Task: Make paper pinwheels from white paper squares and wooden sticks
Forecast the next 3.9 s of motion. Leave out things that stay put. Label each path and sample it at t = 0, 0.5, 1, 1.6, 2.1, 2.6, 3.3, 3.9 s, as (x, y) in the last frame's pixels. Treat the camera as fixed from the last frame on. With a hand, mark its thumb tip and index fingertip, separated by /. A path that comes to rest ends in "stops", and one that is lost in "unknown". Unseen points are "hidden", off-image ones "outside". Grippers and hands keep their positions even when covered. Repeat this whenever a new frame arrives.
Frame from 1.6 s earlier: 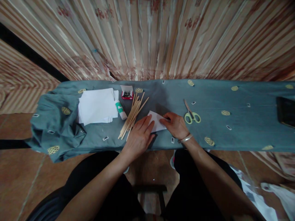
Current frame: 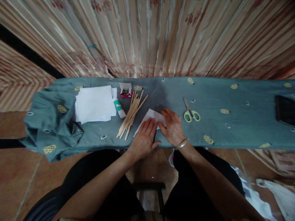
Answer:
wooden stick: (139, 107) (139, 107) (139, 107) (139, 107) (139, 107) (139, 107) (148, 108) (150, 108)
left hand: (162, 144)/(157, 124) (161, 142)/(157, 124) (161, 142)/(158, 124) (147, 147)/(148, 131) (143, 151)/(143, 134) (140, 150)/(141, 136) (141, 133)/(141, 120) (141, 127)/(140, 114)
right hand: (159, 121)/(160, 112) (159, 124)/(159, 113) (171, 123)/(170, 112) (171, 122)/(170, 113) (173, 123)/(169, 113) (173, 121)/(169, 113) (163, 121)/(161, 120) (164, 119)/(161, 117)

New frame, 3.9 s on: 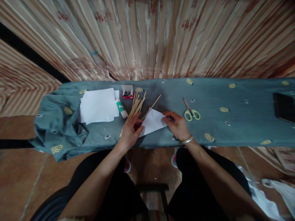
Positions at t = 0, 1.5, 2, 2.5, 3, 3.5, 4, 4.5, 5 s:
creased white paper square: (153, 122) (155, 123) (160, 126) (160, 127) (165, 127) (165, 128) (165, 128) (167, 128) (163, 129)
left hand: (143, 126)/(142, 114) (151, 122)/(151, 121) (156, 124)/(157, 127) (157, 123)/(152, 132) (153, 120)/(154, 119) (168, 159)/(173, 142) (160, 156)/(166, 142) (149, 155)/(153, 141) (163, 127)/(160, 128)
right hand: (165, 118)/(162, 117) (164, 119)/(165, 118) (163, 118)/(163, 119) (164, 117)/(164, 119) (170, 116)/(171, 111) (171, 118)/(171, 113) (171, 118)/(170, 114) (172, 118)/(172, 113) (165, 116)/(166, 112)

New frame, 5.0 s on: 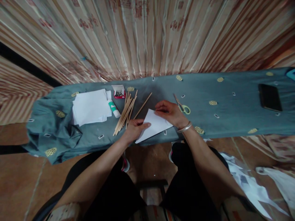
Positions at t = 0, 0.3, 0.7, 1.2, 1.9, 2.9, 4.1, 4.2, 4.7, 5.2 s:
creased white paper square: (153, 125) (151, 118) (153, 114) (153, 114) (152, 114) (149, 99) (138, 90) (135, 88) (136, 90) (139, 94)
green-handled scissors: (182, 106) (182, 106) (182, 106) (182, 106) (182, 106) (182, 106) (162, 115) (163, 116) (156, 129) (156, 129)
left hand: (153, 124)/(151, 125) (148, 119)/(146, 120) (148, 116)/(146, 116) (147, 116)/(146, 116) (147, 115)/(146, 115) (143, 105)/(143, 106) (131, 97)/(133, 97) (128, 96)/(130, 95) (129, 96)/(132, 97) (132, 98)/(135, 99)
right hand: (155, 113)/(156, 109) (165, 111)/(164, 107) (167, 109)/(168, 103) (170, 103)/(168, 102) (169, 102)/(167, 107) (143, 124)/(144, 129) (168, 121)/(165, 114) (168, 122)/(163, 116) (160, 138)/(153, 128) (160, 138)/(153, 129)

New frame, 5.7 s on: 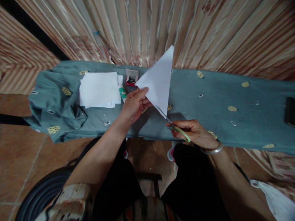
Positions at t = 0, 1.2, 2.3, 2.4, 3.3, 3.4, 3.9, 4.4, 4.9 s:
creased white paper square: (159, 82) (164, 90) (168, 93) (168, 93) (168, 97) (168, 97) (170, 97) (170, 97) (154, 86)
left hand: (149, 87)/(151, 88) (154, 95)/(156, 97) (159, 100)/(160, 101) (158, 100)/(160, 101) (158, 99)/(159, 102) (157, 98)/(158, 102) (158, 100)/(159, 104) (158, 101)/(159, 105) (144, 88)/(146, 93)
right hand: (172, 136)/(165, 126) (170, 137)/(164, 129) (169, 138)/(164, 129) (169, 137)/(164, 128) (168, 138)/(162, 128) (168, 138)/(163, 129) (167, 138)/(161, 129) (167, 139)/(162, 130) (175, 135)/(175, 128)

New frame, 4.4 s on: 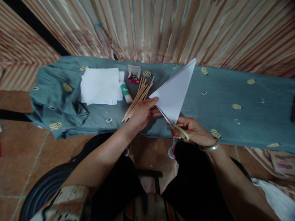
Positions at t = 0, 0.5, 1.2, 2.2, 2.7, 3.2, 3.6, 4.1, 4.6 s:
creased white paper square: (174, 93) (157, 82) (170, 98) (179, 107) (184, 108) (182, 111) (169, 110) (166, 109) (164, 113)
green-handled scissors: (173, 125) (180, 124) (182, 118) (182, 122) (182, 122) (182, 122) (182, 122) (178, 117) (209, 106)
thin white paper strip: hidden (160, 108) (156, 120) (150, 127) (161, 118) hidden hidden hidden hidden
left hand: (162, 98)/(162, 102) (147, 84)/(149, 89) (158, 96)/(157, 103) (168, 110)/(163, 120) (163, 119)/(165, 124) (167, 130)/(163, 133) (164, 111)/(160, 114) (157, 104)/(154, 113) (157, 109)/(152, 120)
right hand: (170, 136)/(164, 127) (178, 132)/(177, 126) (184, 120)/(186, 113) (178, 106)/(179, 103) (183, 106)/(184, 105) (183, 109)/(181, 106) (183, 104)/(179, 100) (172, 116)/(173, 104) (184, 107)/(182, 95)

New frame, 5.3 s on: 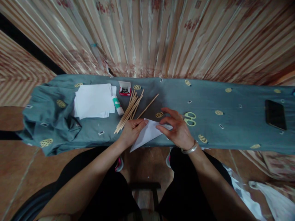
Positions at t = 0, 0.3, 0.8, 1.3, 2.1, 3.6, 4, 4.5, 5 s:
creased white paper square: (147, 132) (147, 134) (146, 128) (154, 131) (157, 124) (132, 94) (134, 95) (138, 96) (139, 97)
green-handled scissors: (187, 118) (187, 118) (187, 118) (187, 118) (187, 118) (170, 121) (163, 130) (161, 130) (160, 131)
left hand: (149, 121)/(148, 130) (150, 119)/(151, 127) (139, 112)/(140, 112) (138, 121)/(139, 111) (152, 128)/(150, 123) (128, 99)/(122, 91) (131, 101)/(126, 95) (133, 104)/(129, 98) (132, 104)/(129, 99)
right hand: (157, 126)/(159, 125) (156, 128)/(157, 127) (162, 135)/(159, 132) (175, 138)/(164, 131) (173, 132)/(168, 122) (171, 128)/(164, 120) (161, 138)/(155, 130) (160, 140)/(154, 132) (160, 140)/(154, 132)

